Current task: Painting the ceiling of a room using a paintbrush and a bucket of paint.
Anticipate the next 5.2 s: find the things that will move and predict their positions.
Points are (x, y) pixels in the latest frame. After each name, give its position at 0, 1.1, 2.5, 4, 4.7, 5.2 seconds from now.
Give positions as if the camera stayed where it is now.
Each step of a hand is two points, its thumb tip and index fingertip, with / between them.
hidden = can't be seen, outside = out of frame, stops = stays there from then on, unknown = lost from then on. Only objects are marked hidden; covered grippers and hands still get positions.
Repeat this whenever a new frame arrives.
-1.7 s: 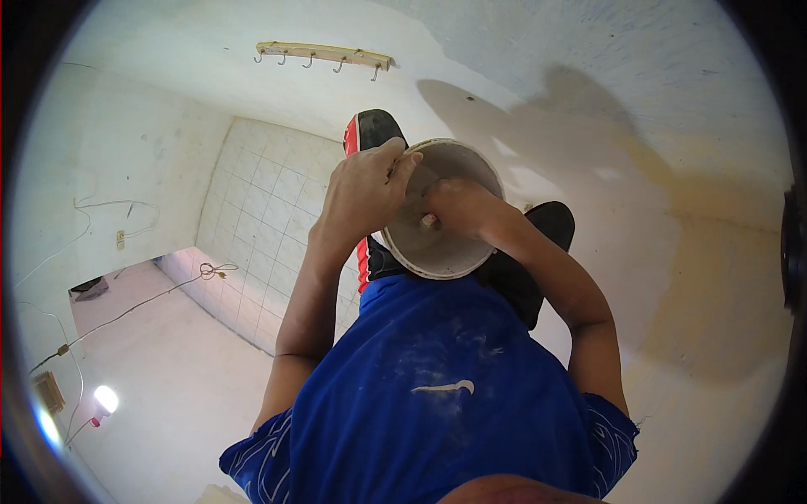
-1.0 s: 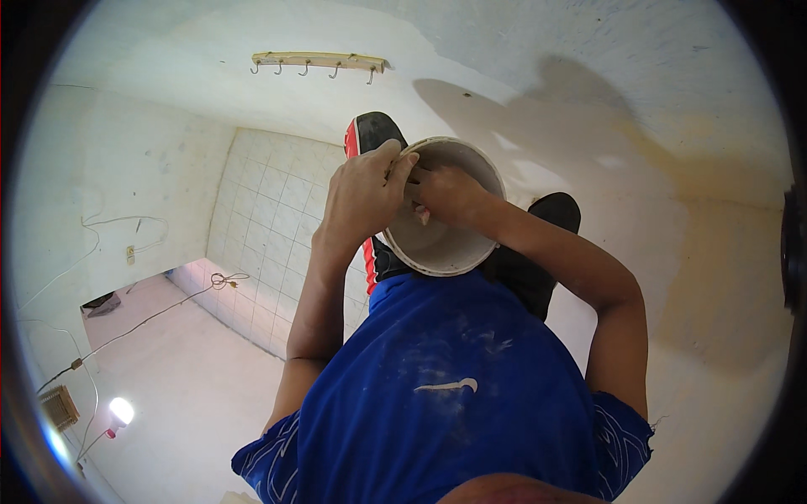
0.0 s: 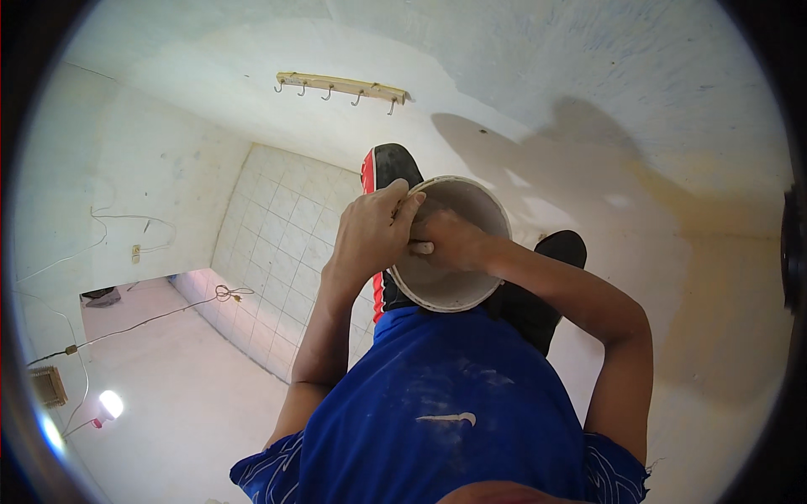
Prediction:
white paint bucket: (449, 244) (449, 246) (452, 237) (442, 237) (436, 234) (435, 232)
paintbrush with wooden handle: (420, 246) (418, 231) (520, 215) (701, 209) (644, 193) hidden
right hand: (417, 248)/(409, 242) (411, 244)/(409, 235) (529, 219)/(531, 212) (701, 213)/(712, 206) (641, 202)/(648, 195) unknown

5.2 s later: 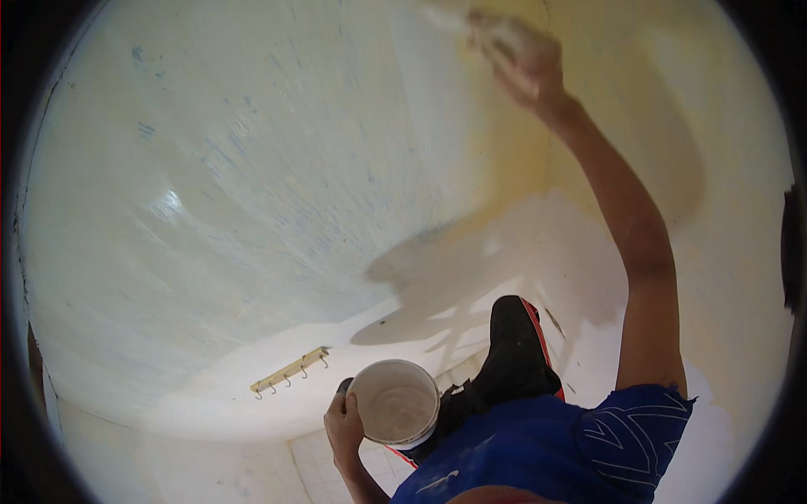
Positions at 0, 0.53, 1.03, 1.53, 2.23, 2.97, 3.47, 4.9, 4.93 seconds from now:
paintbrush with wooden handle: (469, 31) (466, 267) (475, 107) (453, 256) (447, 276) (485, 223) (487, 205) (491, 233) (490, 233)
right hand: (484, 57)/(476, 43) (473, 276)/(467, 270) (477, 128)/(469, 119) (462, 268)/(453, 261) (456, 288)/(449, 282) (488, 232)/(483, 221) (499, 214)/(490, 208) (492, 247)/(492, 241) (494, 246)/(495, 241)

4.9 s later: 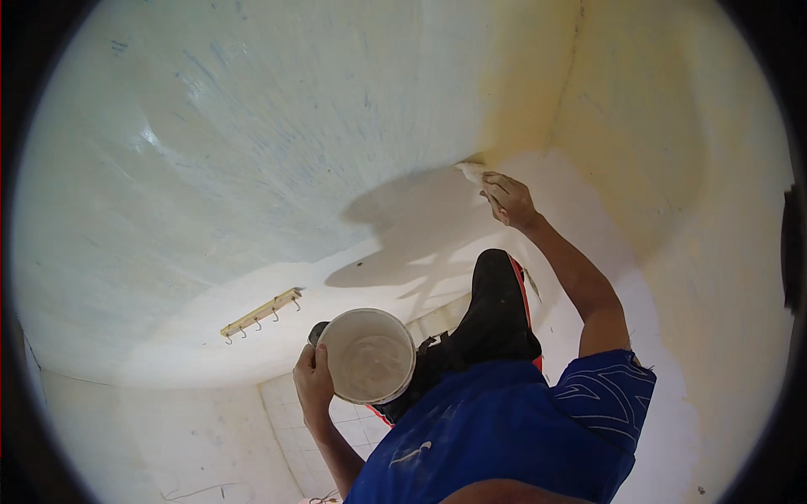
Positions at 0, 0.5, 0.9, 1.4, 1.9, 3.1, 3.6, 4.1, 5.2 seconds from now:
paintbrush with wooden handle: (482, 181) (493, 179) (448, 191) (468, 213) (521, 102) (467, 193) (517, 112) (487, 208) (390, 369)
left hand: (320, 345)/(319, 367) (319, 345)/(318, 368) (319, 346)/(319, 367) (322, 340)/(319, 363) (321, 342)/(319, 364) (320, 343)/(320, 364) (320, 345)/(320, 366) (321, 348)/(320, 368) (340, 342)/(336, 360)
right hand: (484, 196)/(486, 190) (492, 189)/(488, 179) (451, 205)/(447, 189) (476, 223)/(475, 219) (511, 128)/(507, 112) (467, 204)/(464, 197) (521, 134)/(518, 120) (488, 224)/(487, 215) (392, 371)/(388, 369)

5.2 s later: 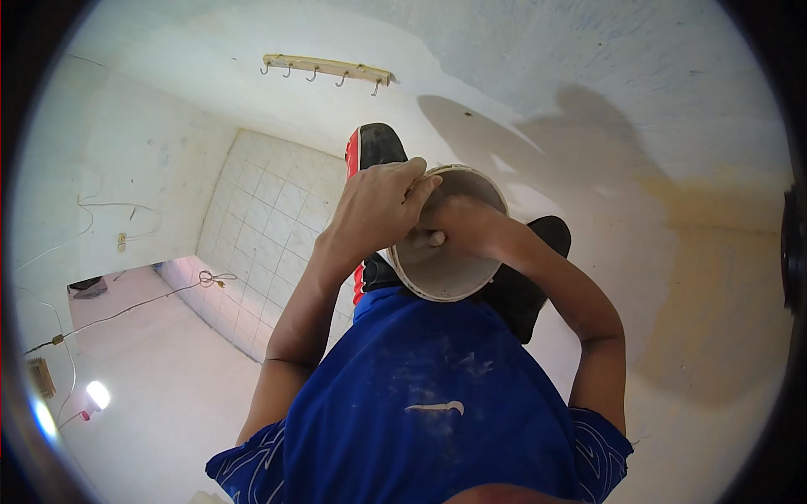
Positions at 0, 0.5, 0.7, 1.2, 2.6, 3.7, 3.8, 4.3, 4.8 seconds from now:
paintbrush with wooden handle: (430, 238) (427, 249) (424, 251) (429, 247) (430, 250) (590, 243) (598, 245) (618, 228) (679, 222)
left hand: (434, 178)/(407, 190) (441, 190)/(412, 199) (444, 192)/(415, 202) (438, 188)/(407, 199) (434, 191)/(406, 203) (414, 175)/(389, 190) (417, 170)/(390, 186) (409, 172)/(385, 189) (410, 173)/(388, 190)
right hand: (432, 242)/(427, 236) (427, 253)/(427, 244) (425, 252)/(426, 244) (437, 254)/(434, 248) (427, 266)/(429, 237) (604, 255)/(597, 248) (607, 256)/(602, 249) (621, 231)/(619, 229) (683, 226)/(681, 229)

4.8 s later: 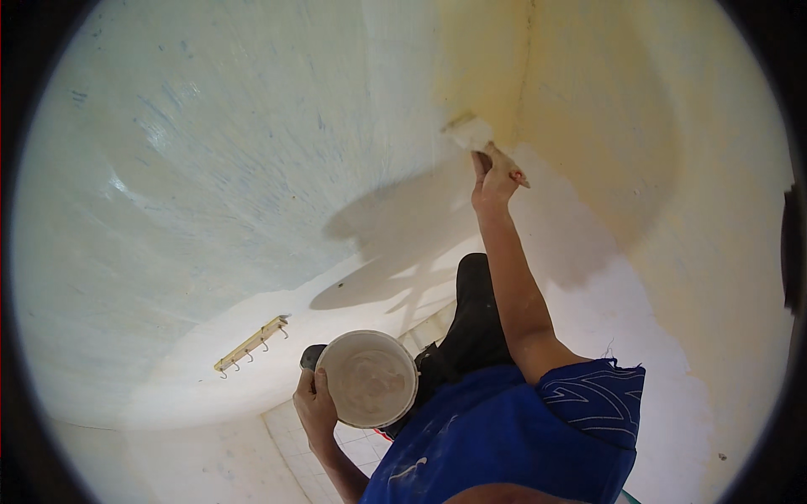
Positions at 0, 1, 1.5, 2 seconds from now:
paintbrush with wooden handle: (485, 147) (493, 111) (463, 187) (459, 171)
right hand: (489, 146)/(494, 146) (497, 123)/(501, 123) (464, 176)/(472, 183) (468, 161)/(473, 145)

